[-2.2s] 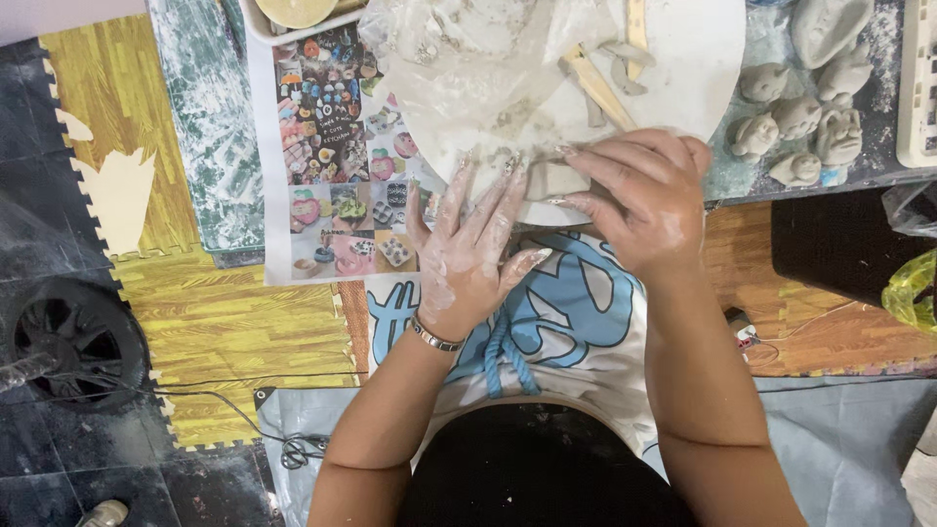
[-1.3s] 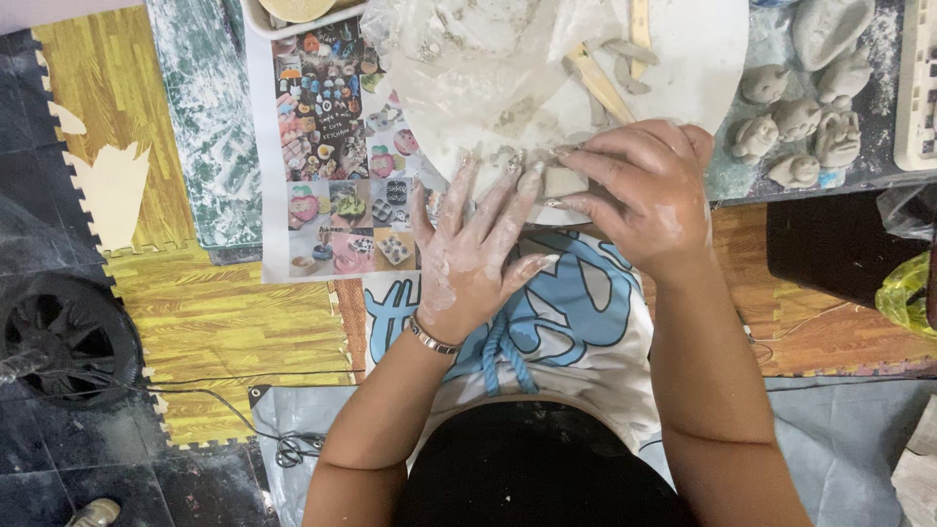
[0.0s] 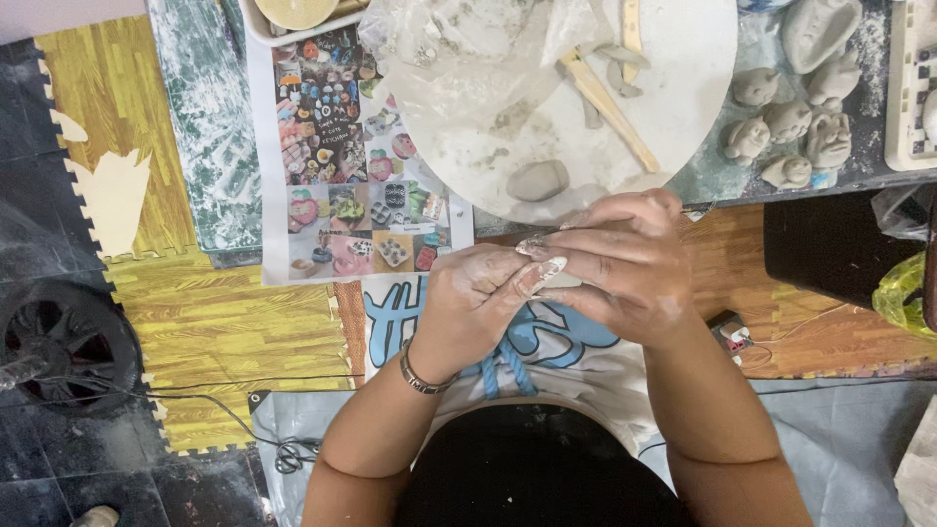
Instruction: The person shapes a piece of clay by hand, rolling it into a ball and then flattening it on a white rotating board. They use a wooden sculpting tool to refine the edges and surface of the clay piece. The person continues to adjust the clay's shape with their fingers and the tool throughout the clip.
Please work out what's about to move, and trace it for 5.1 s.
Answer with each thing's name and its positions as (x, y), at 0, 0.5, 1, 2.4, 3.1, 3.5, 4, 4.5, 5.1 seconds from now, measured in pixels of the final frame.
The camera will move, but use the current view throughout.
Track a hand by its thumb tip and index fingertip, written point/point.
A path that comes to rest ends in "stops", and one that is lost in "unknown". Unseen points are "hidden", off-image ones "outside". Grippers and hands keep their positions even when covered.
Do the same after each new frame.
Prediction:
grey clay piece: (558, 277) (552, 270) (551, 264) hidden hidden hidden (507, 279) (588, 248) (552, 269)
left hand: (541, 272)/(545, 265) (526, 272)/(535, 275) (531, 272)/(533, 263) (411, 246)/(531, 184) (389, 256)/(518, 177) (378, 261)/(513, 169) (439, 253)/(498, 154) (508, 279)/(507, 187) (549, 297)/(545, 234)
right hand: (530, 300)/(540, 257) (537, 299)/(546, 242) (555, 278)/(555, 247) (504, 308)/(496, 241) (508, 324)/(497, 252) (500, 342)/(499, 248) (510, 329)/(533, 225) (615, 251)/(587, 228) (581, 264)/(567, 261)

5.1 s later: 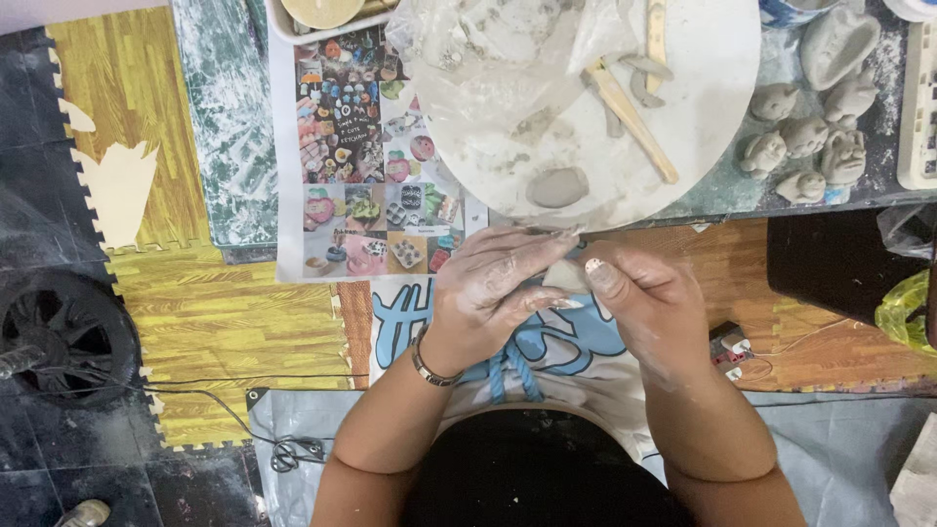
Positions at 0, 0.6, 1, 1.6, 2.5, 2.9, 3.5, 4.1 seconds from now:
grey clay piece: (568, 275) (561, 283) (558, 288) (528, 275) hidden hidden hidden (557, 246)
left hand: (566, 302)/(565, 240) (549, 272)/(552, 259) (551, 282)/(552, 267) (541, 303)/(530, 249) (576, 288)/(544, 224) (564, 267)/(540, 208) (571, 265)/(567, 202) (563, 282)/(555, 211)
right hand: (595, 270)/(580, 267) (575, 278)/(572, 278) (575, 275)/(570, 282) (566, 281)/(553, 256) unknown

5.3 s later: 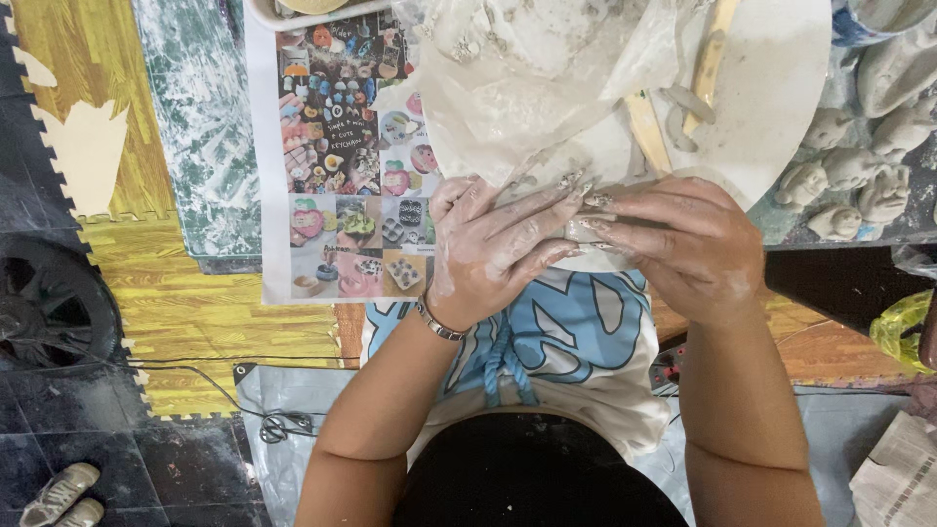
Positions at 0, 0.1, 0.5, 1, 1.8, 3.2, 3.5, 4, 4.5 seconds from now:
grey clay piece: (583, 230) (583, 230) (587, 224) (585, 224) (578, 225) (593, 369) (609, 376) (600, 382) (608, 369)
left hand: (574, 247)/(573, 201) (575, 246)/(573, 200) (574, 243)/(575, 197) (577, 242)/(573, 199) (564, 228)/(569, 183) (573, 400)/(615, 345) (584, 404)/(621, 333) (588, 406)/(614, 340) (618, 407)/(605, 325)
right hand: (607, 243)/(605, 226) (610, 244)/(609, 225) (590, 277)/(619, 203) (578, 268)/(606, 196) (665, 278)/(673, 197) (607, 388)/(621, 371) (666, 409)/(659, 366) (653, 434)/(623, 392) (669, 362)/(666, 307)

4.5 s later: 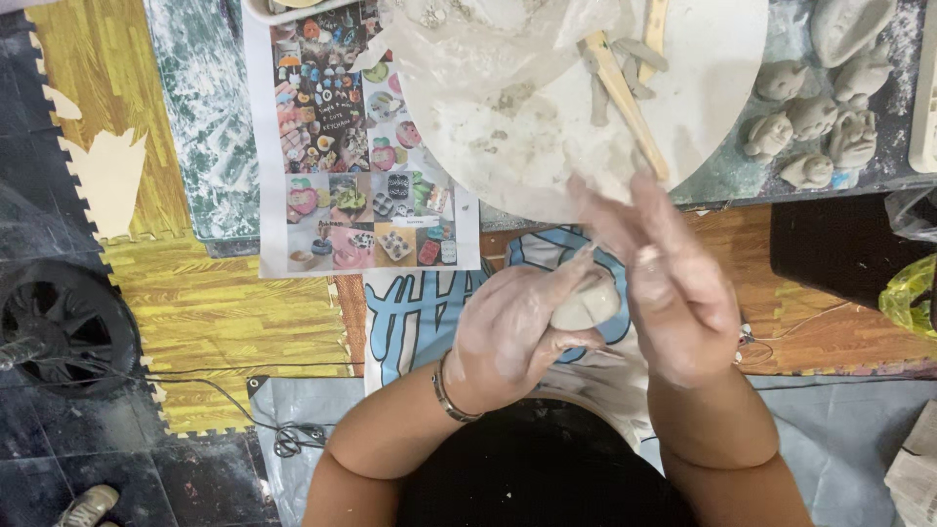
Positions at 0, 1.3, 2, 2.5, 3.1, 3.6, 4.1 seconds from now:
grey clay piece: (586, 303) hidden (580, 285) (577, 329) (572, 287) (570, 261) (573, 272)
left hand: (600, 343)/(577, 258) (575, 300)/(588, 263) (592, 323)/(574, 235) (568, 372)/(581, 284) (594, 329)/(545, 243) (546, 286)/(539, 224) (545, 300)/(536, 229)
right hand: (635, 280)/(626, 225) (594, 296)/(589, 253) (621, 289)/(592, 227) (590, 377)/(586, 315) (633, 308)/(602, 234) (568, 281)/(575, 215) (572, 285)/(577, 220)

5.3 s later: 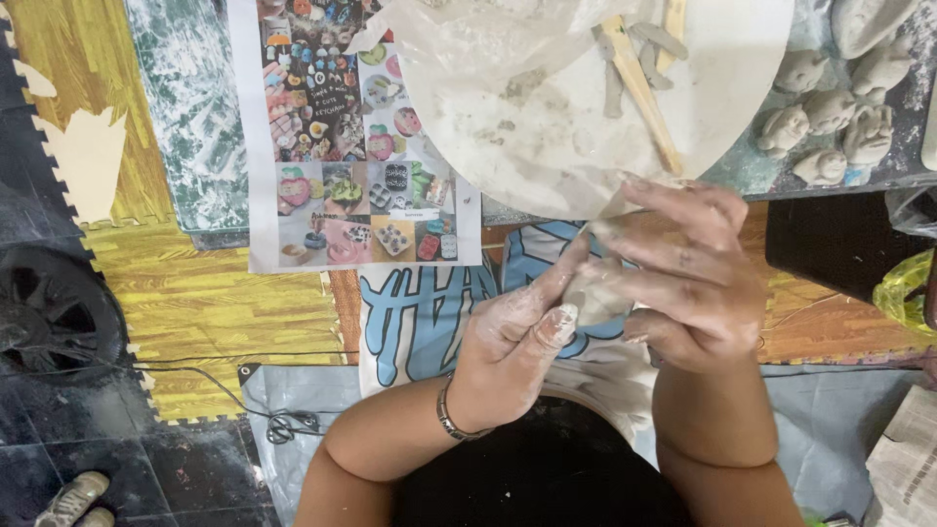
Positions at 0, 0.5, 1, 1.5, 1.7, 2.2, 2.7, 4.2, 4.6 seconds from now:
left hand: (563, 318)/(578, 262) (575, 319)/(572, 258) (593, 328)/(558, 260) (575, 314)/(571, 279) (582, 306)/(579, 281) (588, 317)/(596, 297) (585, 317)/(598, 297) (568, 300)/(578, 270) (576, 318)/(568, 253)
right hand: (621, 335)/(605, 269) (587, 320)/(581, 271) (589, 296)/(588, 228) (639, 270)/(595, 243) (643, 276)/(597, 264) (636, 291)/(591, 246) (632, 291)/(606, 252) (633, 314)/(615, 274) (639, 326)/(603, 252)

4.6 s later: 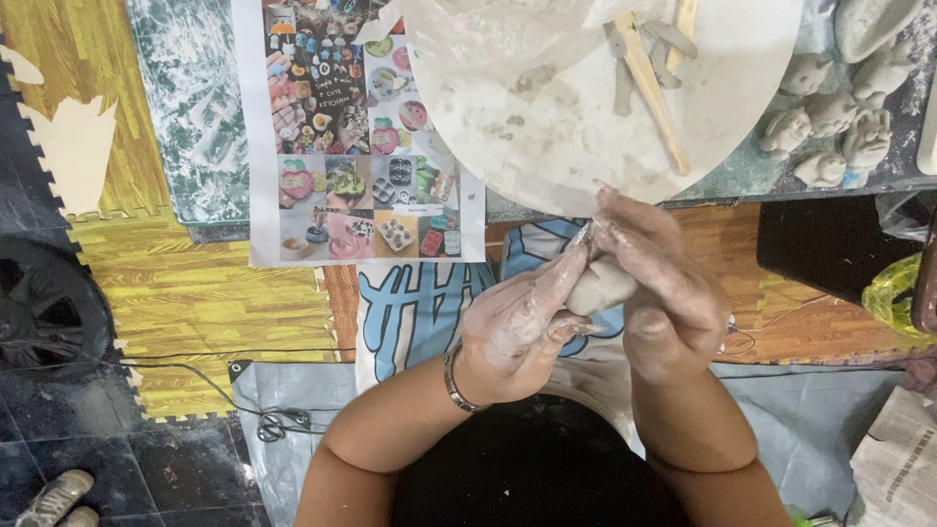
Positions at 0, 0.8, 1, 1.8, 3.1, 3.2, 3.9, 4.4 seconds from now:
grey clay piece: (600, 285) (591, 281) (601, 283) (583, 294) (616, 277) (613, 280) (611, 324) (607, 317)
left hand: (582, 315)/(577, 251) (551, 285)/(580, 271) (563, 308)/(605, 254) (549, 290)/(585, 253) (593, 312)/(559, 238) (598, 316)/(564, 236) (600, 342)/(613, 292) (603, 306)/(609, 296)
right hand: (650, 324)/(613, 249) (571, 323)/(610, 261) (566, 342)/(625, 271) (565, 345)/(598, 249) (665, 298)/(609, 244) (664, 298)/(609, 249) (654, 286)/(622, 237) (642, 284)/(622, 222)

